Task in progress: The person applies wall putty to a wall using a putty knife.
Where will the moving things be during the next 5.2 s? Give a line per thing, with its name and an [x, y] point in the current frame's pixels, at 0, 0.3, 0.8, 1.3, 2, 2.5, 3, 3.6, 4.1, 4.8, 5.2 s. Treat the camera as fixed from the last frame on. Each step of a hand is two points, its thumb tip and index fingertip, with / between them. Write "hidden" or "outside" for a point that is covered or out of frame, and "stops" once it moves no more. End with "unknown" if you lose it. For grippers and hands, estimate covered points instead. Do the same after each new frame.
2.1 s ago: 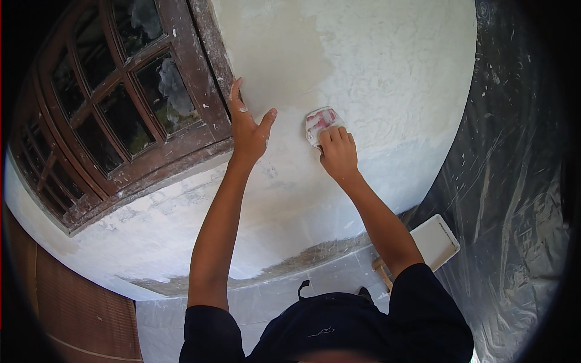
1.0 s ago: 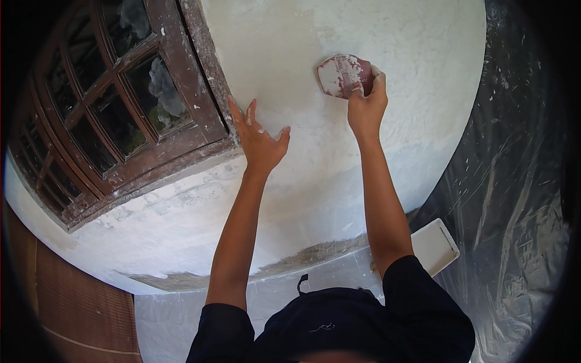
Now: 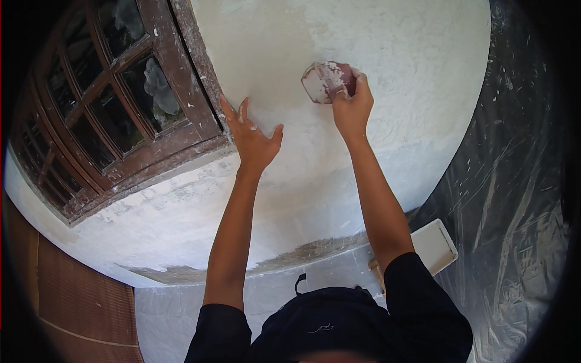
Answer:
red putty knife smeared with white putty: [329, 83] [328, 82] [309, 92] [338, 95] [340, 105] [394, 148] [428, 211] [414, 246] [403, 245] [398, 240] [397, 239]
left hand: [282, 128]/[244, 98] [279, 128]/[239, 99] [279, 128]/[241, 98] [279, 129]/[244, 99] [284, 134]/[252, 103] [359, 177]/[361, 153] [395, 222]/[399, 207] [388, 257]/[390, 244] [382, 265]/[381, 254] [385, 254]/[381, 242] [384, 254]/[380, 243]
right hand: [344, 90]/[348, 71] [341, 87]/[345, 69] [326, 96]/[325, 79] [341, 102]/[353, 94] [344, 112]/[357, 106] [398, 156]/[406, 149] [431, 215]/[434, 210] [418, 250]/[421, 246] [408, 247]/[409, 242] [403, 243]/[403, 237] [403, 243]/[403, 236]

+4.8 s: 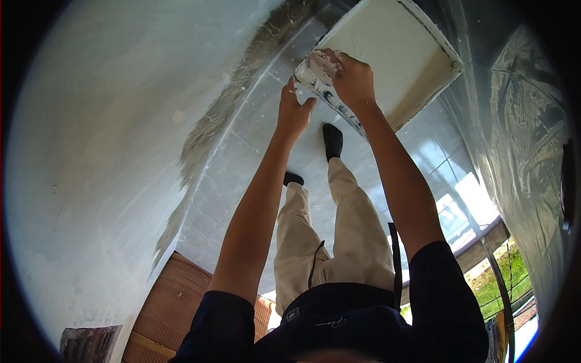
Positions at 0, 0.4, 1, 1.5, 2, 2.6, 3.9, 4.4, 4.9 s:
red putty knife smeared with white putty: [325, 65] [322, 65] [322, 70] [325, 73] [333, 80] [236, 55] hidden hidden hidden
left hand: [314, 100]/[294, 77] [312, 100]/[294, 77] [306, 104]/[295, 78] [307, 106]/[296, 78] [300, 109]/[289, 80] [189, 109]/[189, 75] unknown
right hand: [340, 67]/[335, 53] [340, 69]/[332, 52] [338, 68]/[334, 56] [340, 65]/[338, 53] [345, 75]/[342, 66] [256, 62]/[248, 33] [58, 312]/[55, 317] [51, 298]/[53, 312] [43, 280]/[46, 292]

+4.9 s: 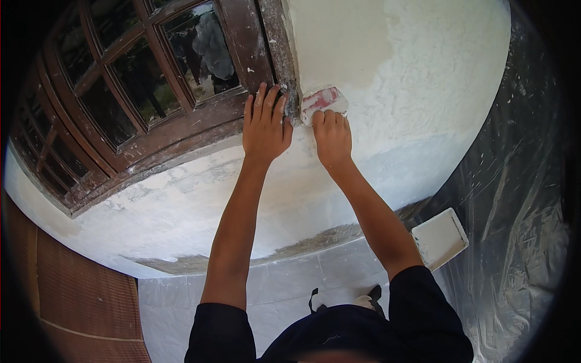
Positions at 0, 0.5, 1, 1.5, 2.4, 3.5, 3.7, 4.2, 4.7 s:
red putty knife smeared with white putty: [324, 105] [357, 126] [325, 86] [307, 87] [344, 42] [327, 49] [318, 70] [330, 58] [327, 84]
right hand: [321, 126]/[320, 124] [369, 142]/[367, 132] [348, 79]/[326, 66] [327, 84]/[304, 70] [361, 51]/[350, 28] [347, 58]/[333, 34] [337, 76]/[317, 59] [352, 57]/[339, 36] [350, 82]/[332, 67]

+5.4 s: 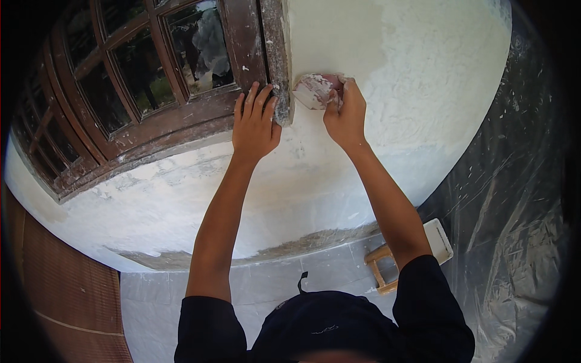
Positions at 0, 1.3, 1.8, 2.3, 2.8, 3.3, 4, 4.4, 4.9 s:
red putty knife smeared with white putty: [319, 92] [331, 91] [344, 97] [338, 101] [348, 95] [338, 91] [362, 97] [362, 99] [321, 93]
right hand: [335, 99]/[336, 81] [347, 97]/[353, 82] [352, 105]/[361, 92] [349, 107]/[356, 95] [358, 102]/[369, 90] [351, 98]/[357, 86] [371, 104]/[381, 93] [367, 107]/[378, 99] [340, 100]/[345, 86]

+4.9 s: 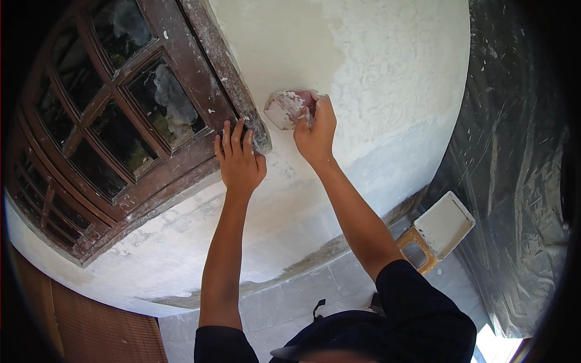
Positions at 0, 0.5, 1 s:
red putty knife smeared with white putty: [290, 109] [339, 103] [288, 112]
right hand: [311, 110]/[312, 95] [343, 110]/[350, 99] [308, 115]/[308, 99]

